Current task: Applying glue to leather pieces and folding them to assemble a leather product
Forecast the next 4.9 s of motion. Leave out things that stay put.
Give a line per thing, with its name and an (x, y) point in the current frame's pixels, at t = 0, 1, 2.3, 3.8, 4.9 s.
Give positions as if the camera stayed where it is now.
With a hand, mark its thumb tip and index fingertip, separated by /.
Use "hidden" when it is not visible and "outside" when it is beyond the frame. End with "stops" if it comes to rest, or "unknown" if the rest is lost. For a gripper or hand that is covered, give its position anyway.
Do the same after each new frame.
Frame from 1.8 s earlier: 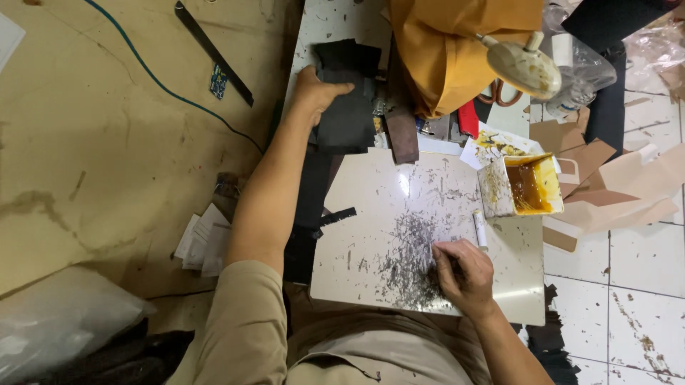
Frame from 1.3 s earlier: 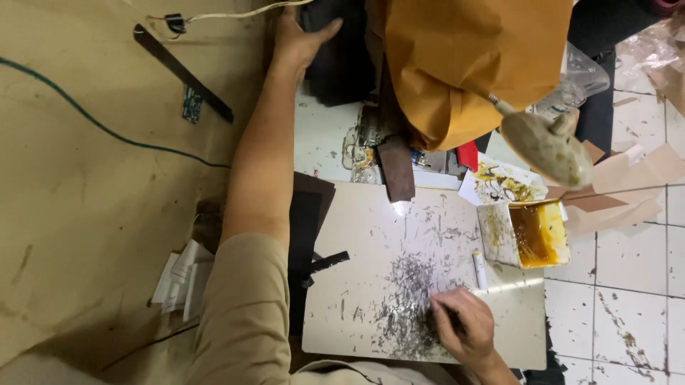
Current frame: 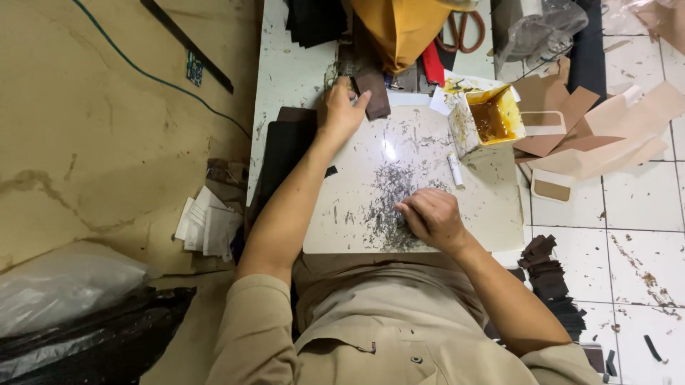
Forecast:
small brown leather strip: (371, 94) (363, 94) (397, 189) stops
white glue applicator stick: (455, 170) (456, 170) (489, 106) (410, 162) (419, 192)
left hand: (369, 95)/(354, 86) (355, 90)/(346, 98) (393, 177)/(392, 156) (392, 209)/(389, 177) (392, 212)/(388, 177)
right hand: (400, 206)/(402, 208) (441, 181)/(451, 177) (491, 102)/(491, 90) (408, 155)/(406, 149) (416, 187)/(416, 178)

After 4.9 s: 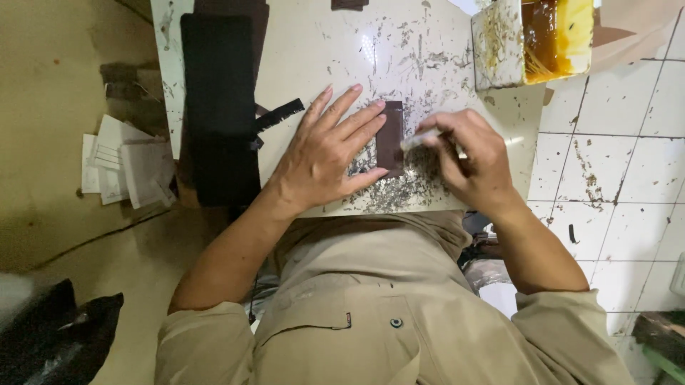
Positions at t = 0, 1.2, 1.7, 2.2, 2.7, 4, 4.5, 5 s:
white glue applicator stick: (422, 139) (390, 159) (397, 168) (408, 113) (407, 142) (410, 115) (589, 37) (570, 25)
left hand: (386, 173)/(383, 122) (379, 183)/(375, 94) (386, 183)/(374, 96) (384, 183)/(373, 92) (388, 182)/(371, 92) (385, 183)/(373, 89) (387, 178)/(382, 93) (390, 177)/(379, 93)
right hand: (423, 141)/(424, 127) (400, 160)/(387, 152) (403, 174)/(393, 163) (414, 108)/(412, 98) (407, 144)/(409, 126) (412, 120)/(414, 100) (608, 30)/(599, 27) (587, 19)/(578, 6)

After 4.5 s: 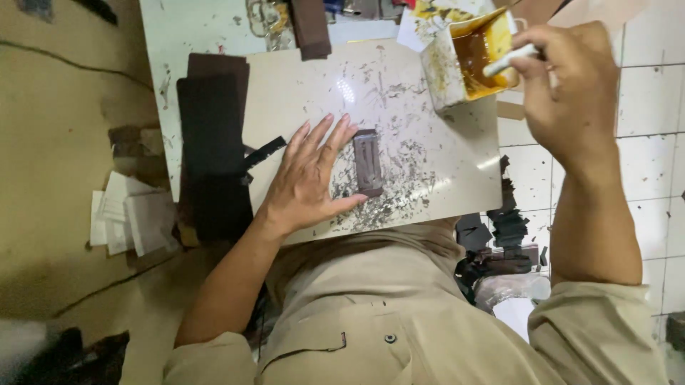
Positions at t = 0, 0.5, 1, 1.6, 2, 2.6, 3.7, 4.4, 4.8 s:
white glue applicator stick: (510, 60) (495, 52) (391, 130) (388, 157) (371, 160) (361, 135) (431, 130) (437, 136) (437, 136)
left hand: (365, 198)/(347, 124) (368, 197)/(345, 124) (369, 202)/(345, 125) (371, 202)/(343, 123) (370, 202)/(345, 124) (372, 202)/(345, 122) (373, 199)/(349, 123) (201, 160)/(192, 130) (214, 112)/(186, 70)
right hand: (521, 52)/(513, 51) (505, 46)/(497, 37) (394, 132)/(387, 121) (405, 154)/(385, 148) (374, 149)/(367, 148) (369, 133)/(361, 124) (444, 148)/(442, 140) (416, 165)/(424, 163) (399, 174)/(402, 168)

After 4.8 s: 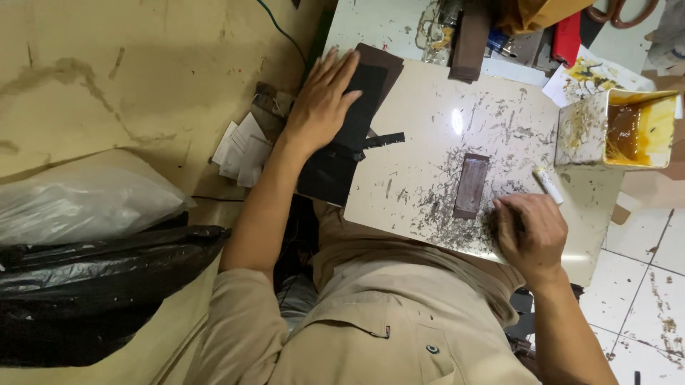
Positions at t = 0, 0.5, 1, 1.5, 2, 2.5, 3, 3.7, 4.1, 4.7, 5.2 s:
stack of long black leather panels: (346, 130) (340, 132) (341, 133) (342, 134) (359, 118) (362, 113) (366, 111) (391, 10) stops
stack of long brown leather panels: (383, 60) (383, 60) (383, 60) (383, 60) (383, 60) (383, 60) (383, 60) (383, 60) (351, 121) (443, 132) (456, 109)
left hand: (358, 92)/(355, 53) (364, 92)/(361, 67) (365, 93)/(365, 73) (370, 90)/(365, 78) (379, 58)/(371, 5) (367, 113)/(334, 94) (368, 115)/(339, 85) (373, 16)/(343, 8) (356, 111)/(327, 89) (402, 152)/(408, 129) (405, 107)/(416, 98)
right hand: (496, 205)/(502, 200) (499, 204)/(505, 198) (500, 204)/(504, 199) (499, 205)/(504, 200) (502, 205)/(505, 200) (502, 205)/(504, 203) (501, 206)/(505, 203) (504, 202)/(505, 200) (504, 203)/(506, 200) (493, 121)/(486, 116) (507, 115)/(506, 105)

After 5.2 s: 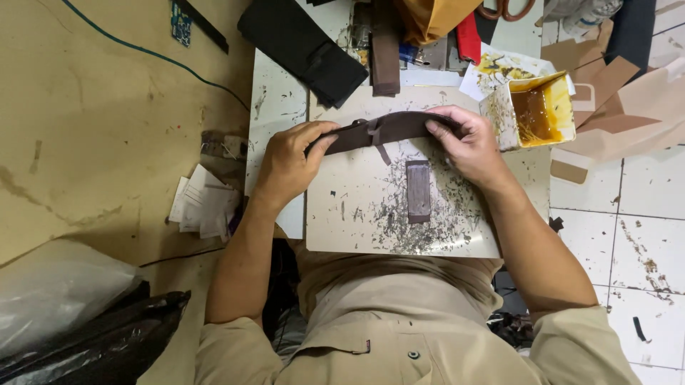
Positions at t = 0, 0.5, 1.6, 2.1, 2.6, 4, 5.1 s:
stack of long brown leather panels: (380, 129) (382, 142) (358, 127) (379, 123) (383, 133) (373, 131) (357, 139)
left hand: (331, 138)/(339, 128) (327, 128)/(333, 118) (330, 123)/(324, 95) (340, 127)/(338, 110) (328, 133)/(325, 121) (315, 144)/(319, 128) (289, 157)/(295, 152)
right hand: (427, 125)/(424, 117) (437, 115)/(434, 110) (401, 144)/(398, 139) (432, 123)/(431, 116) (434, 120)/(441, 111) (432, 105)/(437, 89) (436, 105)/(429, 94)

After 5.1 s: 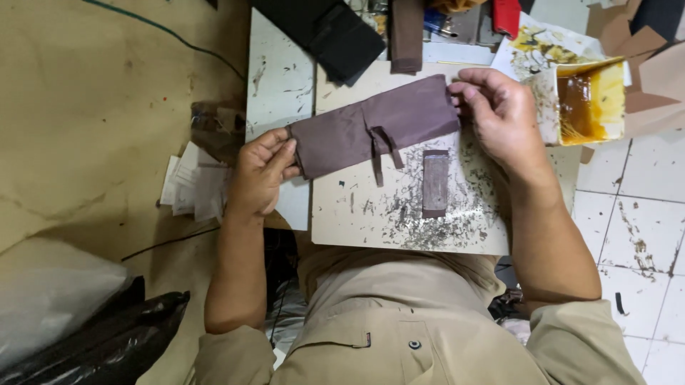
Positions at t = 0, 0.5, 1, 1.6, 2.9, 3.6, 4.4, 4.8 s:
stack of long brown leather panels: (372, 127) (371, 129) (366, 135) (370, 134) (355, 147) (322, 159) stops
single long brown leather panel: hidden hidden hidden hidden hidden hidden (321, 131) (367, 146)
left hand: (293, 143)/(300, 136) (294, 143)/(304, 136) (301, 158)/(297, 134) (326, 159)/(311, 130) (307, 180)/(305, 177) (281, 196)/(281, 198) (287, 153)/(279, 120) (306, 151)/(295, 121)
right hand: (466, 91)/(459, 77) (451, 95)/(448, 81) (456, 93)/(461, 76) (435, 122)/(440, 99) (415, 172)/(414, 149) (364, 162)/(354, 147) (350, 171)/(319, 161) (424, 184)/(367, 138)

